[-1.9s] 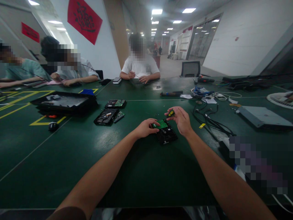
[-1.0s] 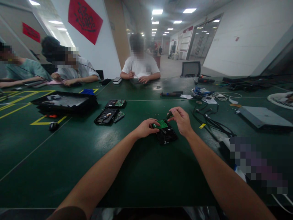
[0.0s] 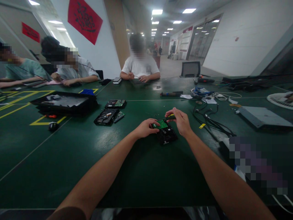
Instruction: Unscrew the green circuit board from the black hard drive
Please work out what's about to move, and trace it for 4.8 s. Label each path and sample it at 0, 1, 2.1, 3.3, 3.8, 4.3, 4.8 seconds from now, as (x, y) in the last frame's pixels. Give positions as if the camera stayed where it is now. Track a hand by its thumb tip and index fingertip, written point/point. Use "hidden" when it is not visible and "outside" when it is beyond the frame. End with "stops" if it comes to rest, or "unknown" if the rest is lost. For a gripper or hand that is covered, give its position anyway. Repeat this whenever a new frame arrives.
black and yellow screwdriver: (171, 116) (176, 113) (180, 103) (179, 103) (179, 105) (178, 106) (163, 111)
right hand: (175, 108)/(168, 113) (175, 108)/(176, 108) (177, 99)/(177, 100) (186, 93)/(176, 101) unknown

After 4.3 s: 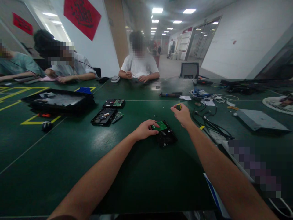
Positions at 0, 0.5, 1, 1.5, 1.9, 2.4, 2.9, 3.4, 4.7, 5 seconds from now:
black and yellow screwdriver: (178, 108) (162, 112) (161, 112) (176, 123) (174, 123) (180, 127) (180, 128) (179, 127) (170, 122) (169, 123)
left hand: (158, 133)/(159, 127) (158, 133)/(159, 127) (158, 132)/(159, 127) (158, 133)/(160, 126) (158, 132)/(159, 125) (154, 132)/(154, 119) (159, 124)/(154, 119) (163, 129)/(158, 119) (160, 129)/(161, 123) (160, 129)/(161, 123)
right hand: (171, 107)/(172, 107) (159, 115)/(159, 115) (159, 115)/(159, 115) (164, 120)/(166, 120) (163, 120)/(164, 120) (167, 124)/(168, 124) (169, 126)/(170, 124) (169, 123)/(171, 124) (164, 124)/(164, 123) (163, 126)/(163, 125)

